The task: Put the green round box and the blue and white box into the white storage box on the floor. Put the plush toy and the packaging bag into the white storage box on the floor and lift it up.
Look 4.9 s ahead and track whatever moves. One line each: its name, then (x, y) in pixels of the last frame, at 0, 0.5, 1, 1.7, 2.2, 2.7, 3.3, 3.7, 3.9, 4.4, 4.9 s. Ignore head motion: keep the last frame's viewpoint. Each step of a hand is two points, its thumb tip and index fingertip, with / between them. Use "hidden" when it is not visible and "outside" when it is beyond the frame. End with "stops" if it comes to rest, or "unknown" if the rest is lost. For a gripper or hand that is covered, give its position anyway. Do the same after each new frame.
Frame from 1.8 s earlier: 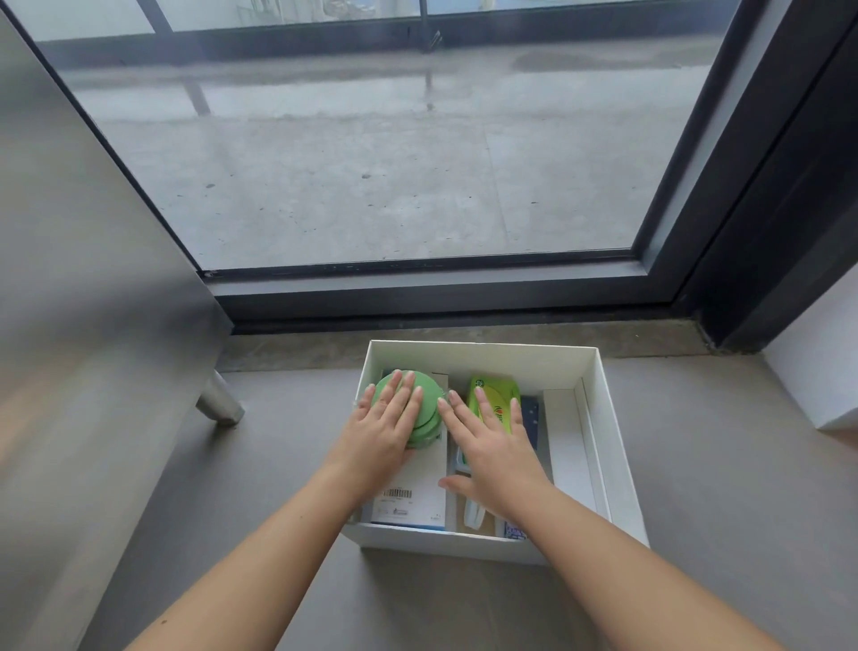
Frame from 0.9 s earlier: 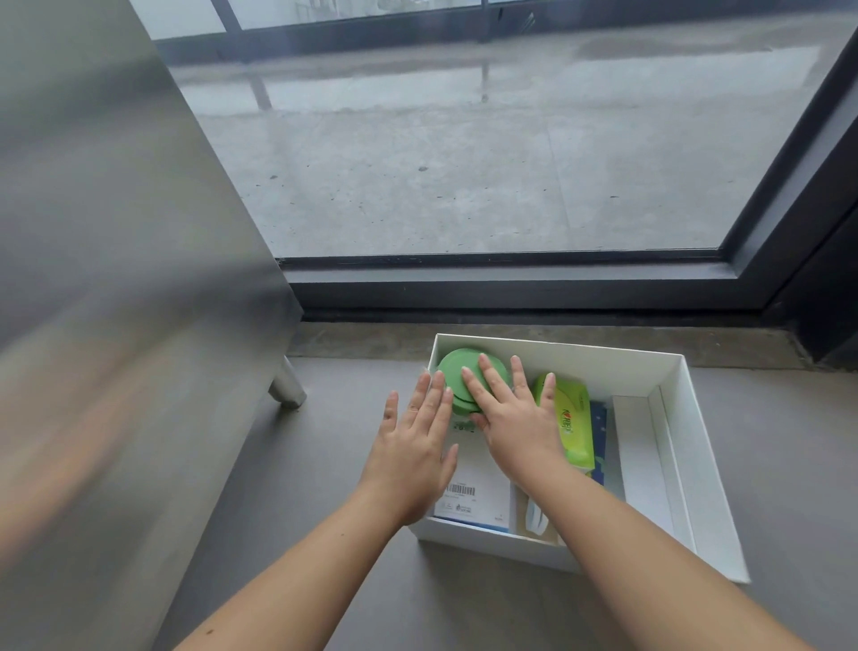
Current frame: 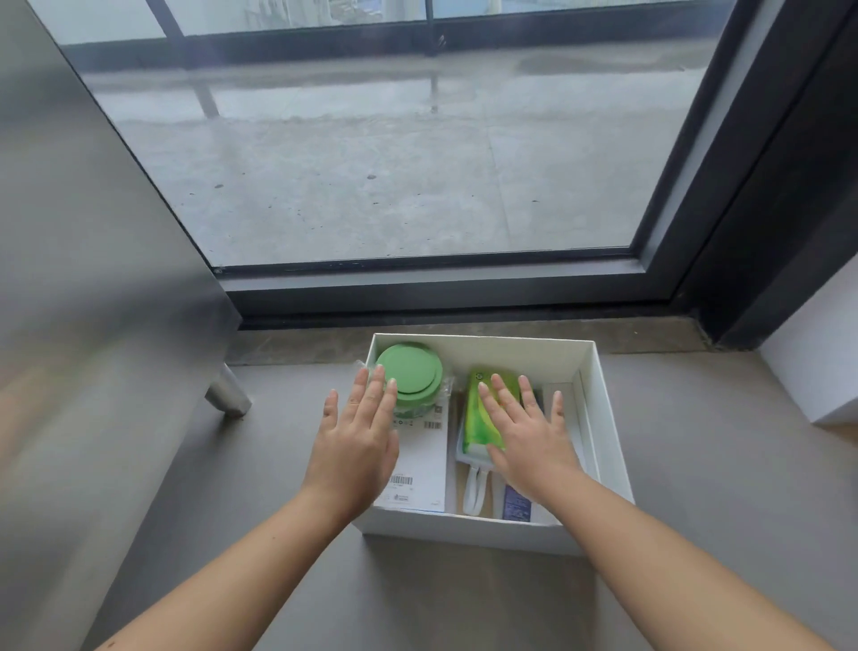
left hand: (389, 430)/(383, 396) (472, 440)/(470, 387) (478, 345)/(464, 287) unknown
right hand: (483, 433)/(486, 374) (525, 434)/(528, 377) (520, 347)/(539, 282) unknown

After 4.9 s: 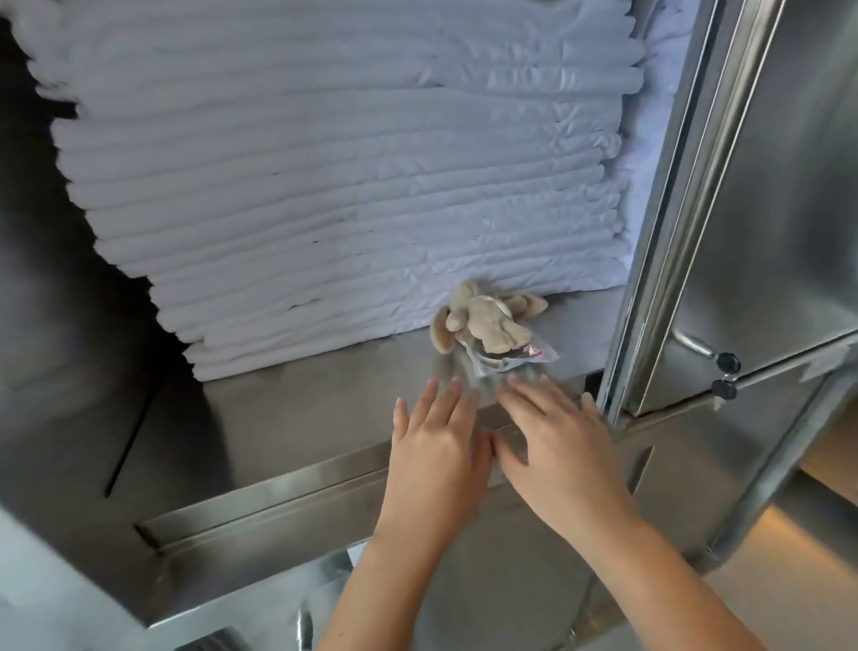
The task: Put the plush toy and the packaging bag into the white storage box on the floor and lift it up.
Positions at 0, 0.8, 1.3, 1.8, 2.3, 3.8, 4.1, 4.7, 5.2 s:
beige plush rabbit: (485, 319) (485, 319) (480, 306) (430, 322) (380, 344) (375, 367) (363, 380) (363, 392) (363, 404)
clear packaging bag with red stripe: (512, 356) (512, 356) (512, 356) (512, 356) (512, 356) (484, 342) (472, 360) (469, 368) (466, 379)
left hand: (473, 446)/(470, 403) (463, 345)/(463, 309) (447, 347)/(453, 306) (395, 380)/(401, 331) (353, 372)/(357, 350) (418, 415)/(396, 378) (407, 427)/(389, 390) (400, 466)/(387, 402) (383, 459)/(388, 412)
right hand: (486, 426)/(487, 375) (473, 338)/(478, 301) (475, 336)/(462, 316) (435, 352)/(418, 333) (365, 376)/(357, 346) (425, 385)/(440, 350) (411, 399)/(426, 361) (467, 450)/(454, 379) (487, 427)/(457, 385)

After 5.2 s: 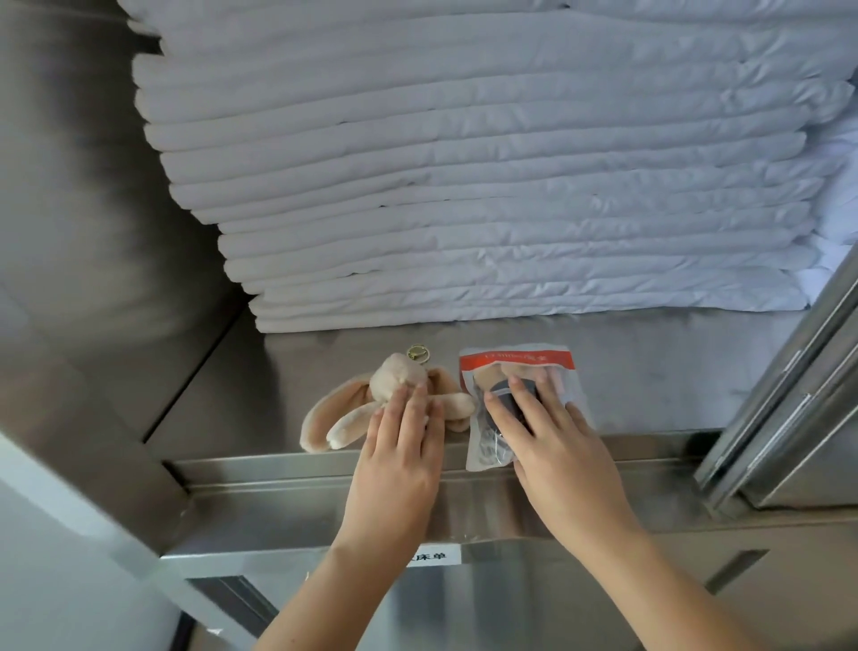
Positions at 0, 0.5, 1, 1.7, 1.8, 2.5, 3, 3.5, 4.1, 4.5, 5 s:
beige plush rabbit: (395, 399) (392, 399) (364, 389) outside outside hidden hidden hidden outside outside outside
clear packaging bag with red stripe: (519, 400) (521, 409) (520, 398) outside outside hidden hidden hidden outside outside outside
left hand: (404, 465)/(420, 414) (406, 427)/(417, 405) (375, 406)/(385, 374) outside outside unknown
right hand: (535, 462)/(508, 403) (536, 466)/(506, 409) (525, 437)/(490, 388) outside/(165, 641) outside unknown

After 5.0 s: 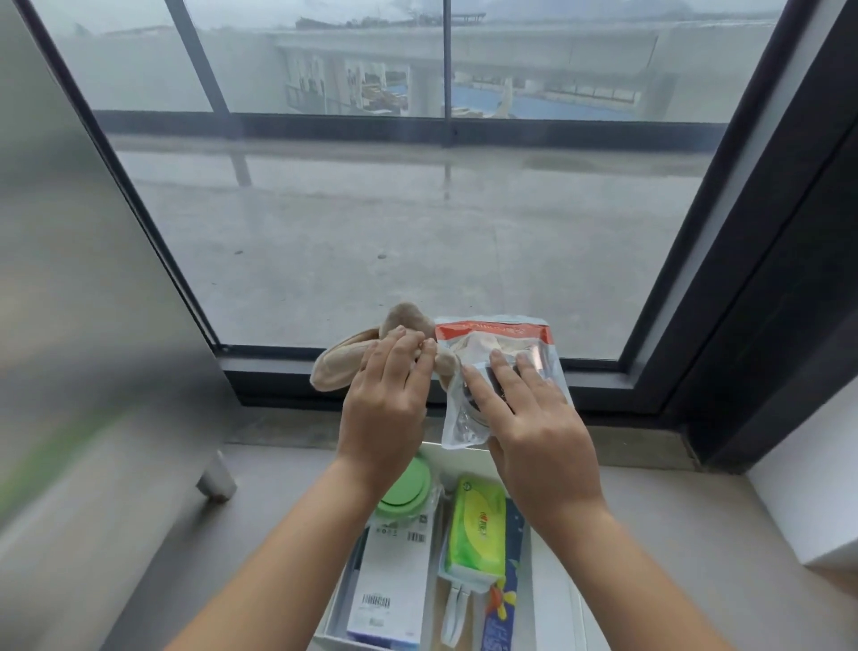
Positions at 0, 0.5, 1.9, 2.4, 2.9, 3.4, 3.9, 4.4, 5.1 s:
beige plush rabbit: (395, 349) (375, 425) (385, 475) (396, 485) (418, 509) (500, 548) (525, 533) (539, 526) (521, 546)
clear packaging bag with red stripe: (499, 376) (512, 455) (523, 540) (520, 558) (527, 607) stops
left hand: (404, 363)/(420, 341) (384, 422)/(404, 397) (376, 478)/(400, 443) (390, 484)/(415, 451) (420, 498)/(441, 467) (495, 546)/(514, 516) (515, 599)/(525, 536) (543, 586)/(546, 505) (458, 607)/(452, 524)
right hand: (508, 425)/(481, 369) (524, 499)/(505, 447) (551, 648)/(512, 556) (508, 603)/(496, 520) (498, 566)/(515, 470) (521, 577)/(553, 478) (547, 596)/(561, 496) (542, 588)/(558, 496) (514, 611)/(517, 515)

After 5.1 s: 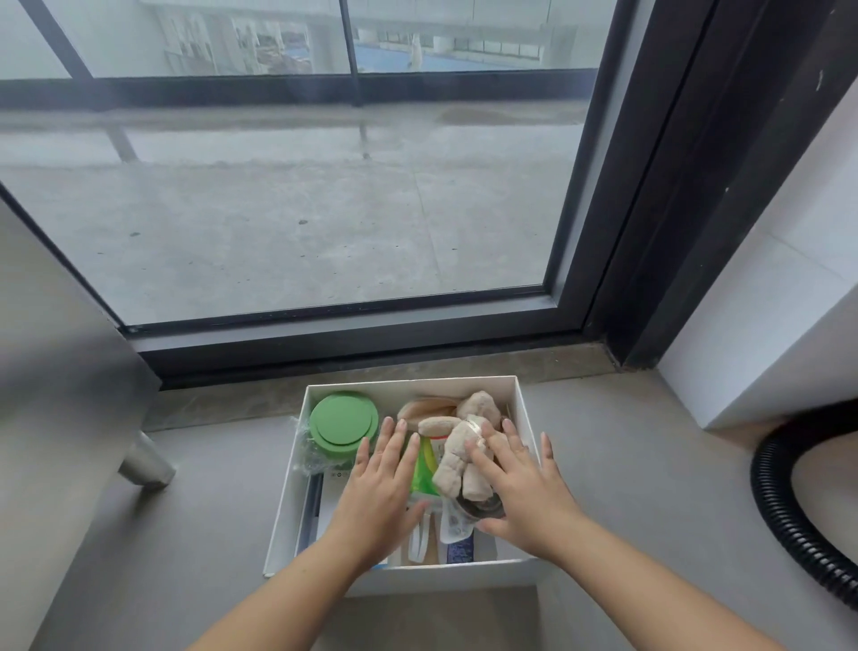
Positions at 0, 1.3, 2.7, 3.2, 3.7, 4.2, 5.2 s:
left hand: (421, 522)/(405, 451) (400, 490)/(384, 429) (374, 503)/(359, 441) (383, 509)/(366, 445) (383, 510)/(371, 447) (383, 508)/(372, 446) (365, 514)/(363, 452)
right hand: (471, 511)/(464, 428) (473, 517)/(437, 475) (473, 511)/(460, 448) (482, 505)/(464, 447) (482, 513)/(468, 450) (481, 512)/(466, 452) (490, 509)/(468, 451)

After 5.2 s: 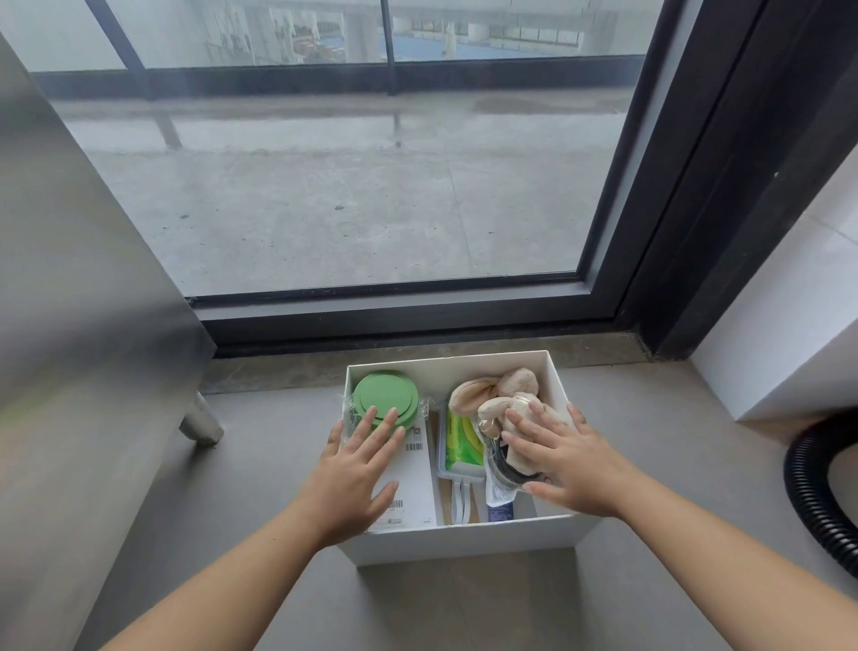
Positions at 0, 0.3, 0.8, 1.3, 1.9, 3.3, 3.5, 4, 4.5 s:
green round box: (385, 400) (385, 400) (385, 400) (385, 400) (385, 400) (385, 400) (386, 403) (375, 319) outside
beige plush rabbit: (507, 408) (507, 408) (507, 408) (507, 408) (507, 408) (507, 408) (510, 407) (544, 301) hidden
clear packaging bag with red stripe: (507, 467) (507, 467) (507, 467) (507, 467) (507, 467) (507, 467) (505, 468) (527, 400) hidden
white storage box: (459, 454) (459, 454) (459, 454) (459, 454) (459, 454) (459, 452) (459, 452) (464, 387) outside
left hand: (400, 475)/(400, 418) (361, 471)/(360, 460) (334, 508)/(337, 491) (338, 476)/(336, 485) (339, 482)/(328, 483) (322, 458)/(320, 467) (323, 456)/(321, 465) (292, 384)/(287, 394) outside
right hand: (518, 479)/(498, 424) (588, 478)/(555, 449) (616, 483)/(602, 477) (597, 454)/(600, 460) (589, 448)/(597, 457) (595, 440)/(595, 449) (593, 441)/(593, 452) (636, 390)/(634, 401) outside

